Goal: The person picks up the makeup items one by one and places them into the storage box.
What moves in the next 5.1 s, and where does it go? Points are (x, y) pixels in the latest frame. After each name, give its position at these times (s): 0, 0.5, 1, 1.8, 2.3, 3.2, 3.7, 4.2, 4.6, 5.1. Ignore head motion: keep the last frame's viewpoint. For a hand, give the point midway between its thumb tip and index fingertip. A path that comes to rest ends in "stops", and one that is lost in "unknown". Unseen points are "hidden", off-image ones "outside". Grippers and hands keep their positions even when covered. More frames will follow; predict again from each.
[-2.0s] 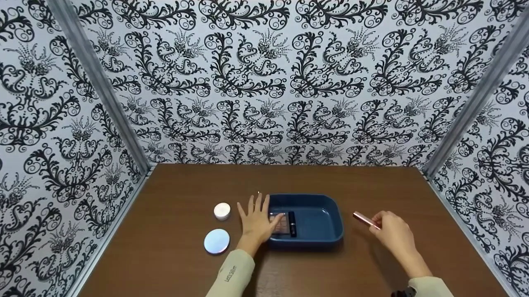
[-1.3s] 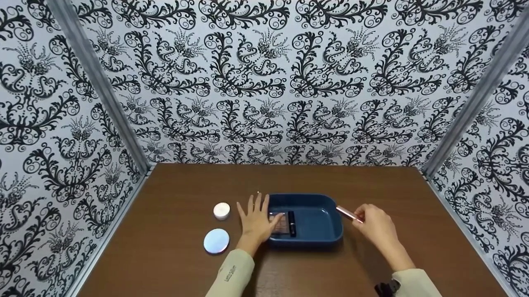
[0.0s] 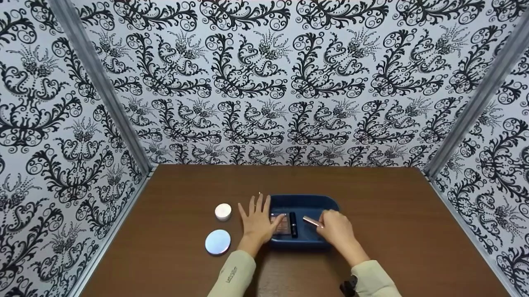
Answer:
rose-gold lipstick tube: (313, 222) (304, 223) stops
right hand: (322, 229) (312, 231) (303, 229) (330, 210) (329, 212) stops

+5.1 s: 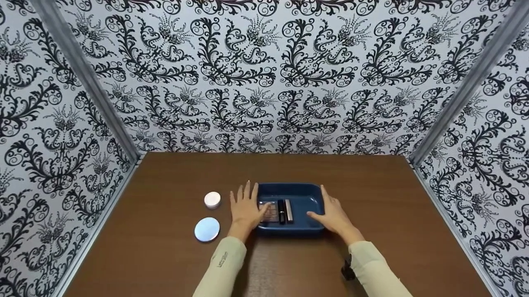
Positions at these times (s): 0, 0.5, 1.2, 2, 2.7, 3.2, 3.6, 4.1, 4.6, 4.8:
small white cream jar: (212, 200) (212, 200) (212, 200) (215, 200) (232, 185) (245, 182) (255, 183) (269, 186) (278, 189) (284, 190)
left hand: (266, 195) (239, 190) (220, 201) (216, 201) (235, 187) (248, 184) (259, 184) (272, 187) (282, 191) (286, 193)

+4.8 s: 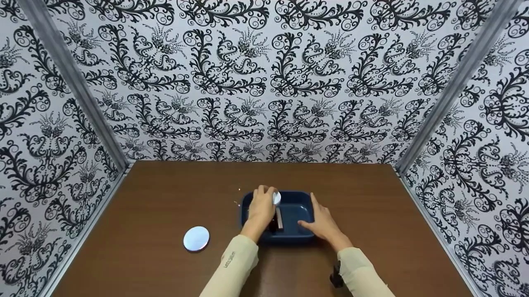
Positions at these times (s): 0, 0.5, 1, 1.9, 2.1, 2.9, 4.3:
small white cream jar: (274, 198) (282, 203) (289, 206) stops
left hand: (276, 200) (284, 206) (291, 209) (289, 209) (291, 209) (285, 195) (212, 222)

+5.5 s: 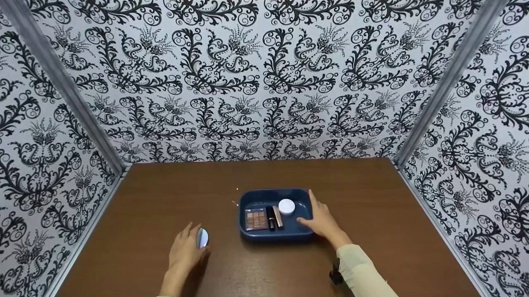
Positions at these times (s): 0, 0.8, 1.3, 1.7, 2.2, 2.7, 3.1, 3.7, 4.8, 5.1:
round mirrored compact: (196, 239) (196, 239) (196, 239) (196, 239) (196, 239) (196, 239) (196, 238) (206, 230) (260, 216) (277, 217)
left hand: (204, 239) (203, 241) (203, 241) (203, 242) (202, 242) (202, 242) (203, 240) (212, 231) (265, 219) (283, 221)

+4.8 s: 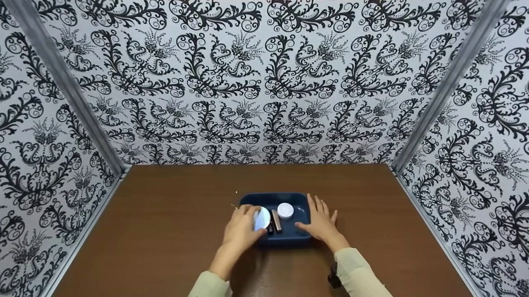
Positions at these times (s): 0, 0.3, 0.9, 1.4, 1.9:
round mirrored compact: (259, 219) (276, 221) (291, 224) stops
left hand: (264, 222) (281, 224) (294, 229) (293, 232) (289, 235)

